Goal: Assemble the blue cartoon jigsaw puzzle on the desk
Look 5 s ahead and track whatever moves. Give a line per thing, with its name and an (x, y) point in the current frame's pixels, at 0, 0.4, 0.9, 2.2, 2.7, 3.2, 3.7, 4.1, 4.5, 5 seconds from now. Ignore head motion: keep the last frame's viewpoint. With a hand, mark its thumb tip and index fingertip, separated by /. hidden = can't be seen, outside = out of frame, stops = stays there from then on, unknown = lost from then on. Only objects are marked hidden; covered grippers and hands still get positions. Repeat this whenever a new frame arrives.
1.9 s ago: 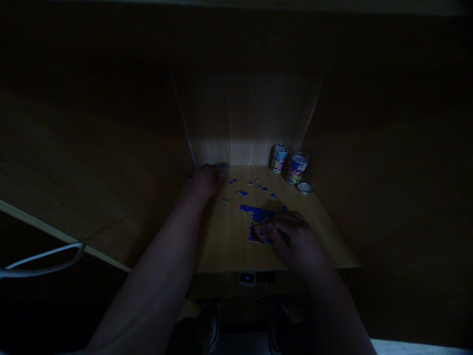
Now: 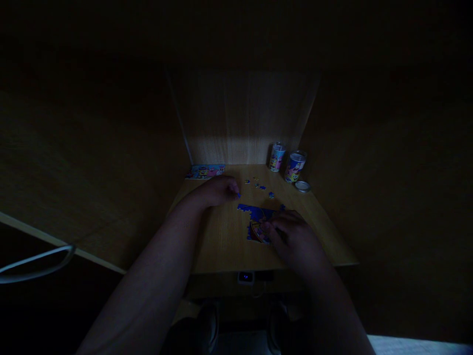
blue patterned jigsaw piece: (271, 195) (271, 195) (271, 195) (236, 193) (221, 203) (231, 211) stops
left hand: (236, 198)/(238, 196) (236, 194)/(238, 196) (227, 181)/(228, 183) (235, 195)/(237, 195) (221, 206)/(222, 210) (229, 216)/(232, 214) (230, 217)/(234, 216) (232, 218)/(236, 215) (231, 217)/(235, 214) (230, 215)/(236, 211)

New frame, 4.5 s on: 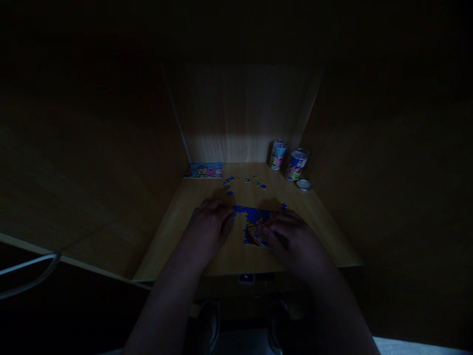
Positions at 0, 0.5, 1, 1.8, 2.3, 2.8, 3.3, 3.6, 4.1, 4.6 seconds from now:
small blue jigsaw piece: (231, 193) (231, 193) (231, 193) (231, 193) (231, 193) (231, 193) (229, 195) (223, 203) (213, 220) (217, 223)
left hand: (231, 218)/(235, 214) (230, 216)/(236, 211) (225, 221)/(240, 213) (215, 237)/(236, 215) (219, 236)/(238, 214) (234, 215)/(233, 198) (237, 217)/(235, 198) (217, 218)/(223, 204) (201, 225)/(208, 216) (212, 225)/(216, 225)
right hand: (264, 229)/(263, 239) (263, 229)/(262, 240) (263, 230)/(261, 240) (287, 221)/(278, 212) (280, 221)/(269, 208) (274, 229)/(263, 226) stops

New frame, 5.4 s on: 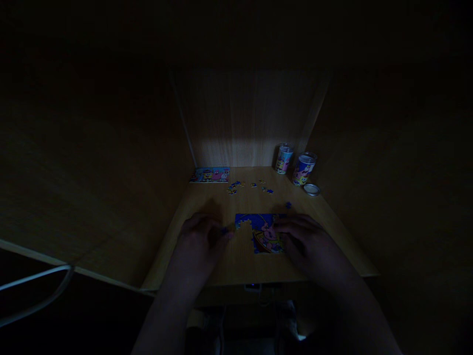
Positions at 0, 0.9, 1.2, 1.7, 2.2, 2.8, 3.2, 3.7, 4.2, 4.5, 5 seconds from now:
small blue jigsaw piece: (226, 231) (231, 234) (241, 227) (241, 224) (240, 224) (241, 224) (242, 224) (243, 224) (246, 226) stops
left hand: (226, 231)/(222, 230) (231, 236)/(231, 237) (237, 230)/(239, 228) (240, 226)/(243, 221) (211, 240)/(228, 223) (242, 227)/(244, 224) (238, 225)/(241, 227) (236, 225)/(241, 224) (239, 226)/(246, 223) (232, 222)/(238, 222) (235, 226)/(241, 226)
right hand: (285, 236)/(273, 232) (285, 237)/(272, 233) (285, 236)/(272, 233) (285, 236)/(273, 234) (285, 236)/(272, 233) (285, 237)/(272, 233) (285, 237)/(271, 233) (284, 236)/(272, 233) (283, 236)/(272, 232) (281, 233)/(272, 231) (249, 225)/(241, 223)

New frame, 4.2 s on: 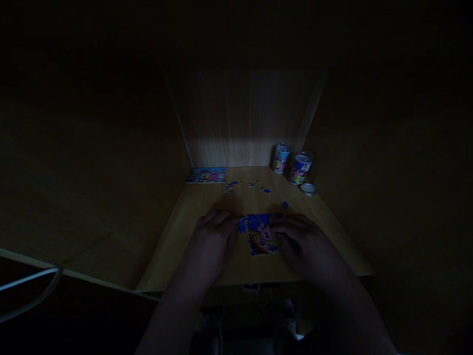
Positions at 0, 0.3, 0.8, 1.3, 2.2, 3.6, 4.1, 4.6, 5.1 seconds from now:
blue jigsaw edge piece: (243, 218) (243, 218) (240, 221) (239, 218) (239, 219) (239, 218) (240, 217) (246, 205) (244, 204)
right hand: (280, 237)/(268, 232) (277, 233)/(268, 231) (245, 225)/(237, 223) (242, 213)/(238, 216) (241, 218)/(238, 218) (241, 220)/(239, 217) (240, 219)/(239, 217) (246, 207)/(243, 207) (247, 201)/(243, 203)

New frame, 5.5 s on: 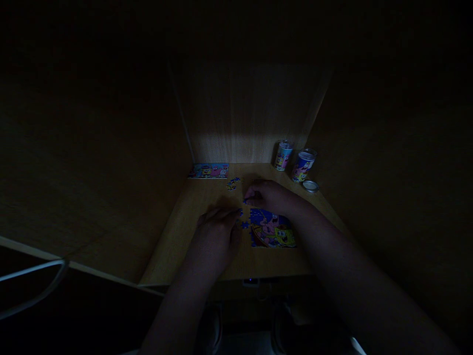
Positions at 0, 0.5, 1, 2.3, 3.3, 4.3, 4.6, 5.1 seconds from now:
blue jigsaw edge piece: (247, 201) (245, 211) stops
right hand: (247, 203)/(245, 201) (247, 209)/(244, 210) (246, 208)/(244, 208) (245, 213)/(244, 211) (249, 208)/(248, 209) (248, 206)/(248, 207) (251, 211)/(250, 210) (250, 213)/(248, 211)

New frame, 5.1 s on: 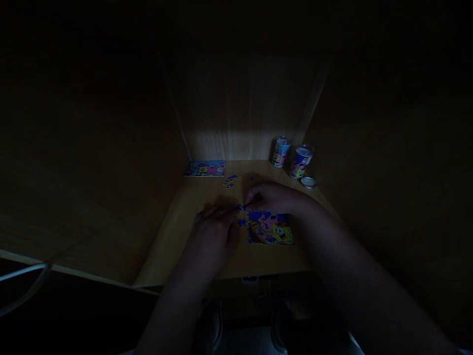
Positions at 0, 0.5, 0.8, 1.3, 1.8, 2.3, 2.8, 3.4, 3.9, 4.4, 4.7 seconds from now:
small blue jigsaw piece: (242, 223) (242, 223) (242, 223) (242, 223) (242, 223) (242, 223) (242, 223) (241, 222) (238, 214) (238, 209) (238, 209)
left hand: (234, 223)/(244, 210) (236, 224)/(247, 211) (235, 224)/(247, 211) (236, 224)/(246, 212) (237, 225)/(248, 212) (240, 230)/(255, 216) (223, 218)/(233, 209) (221, 225)/(237, 217) (223, 223)/(237, 217) (223, 223)/(237, 215) (224, 223)/(238, 214)
right hand: (247, 211)/(245, 209) (248, 211)/(246, 208) (248, 211)/(247, 209) (250, 208)/(247, 206) (250, 204)/(248, 204) (252, 211)/(249, 210) (252, 204)/(249, 205) (243, 229)/(242, 221) (241, 221)/(242, 217) (241, 209)/(243, 205) (244, 213)/(241, 205)

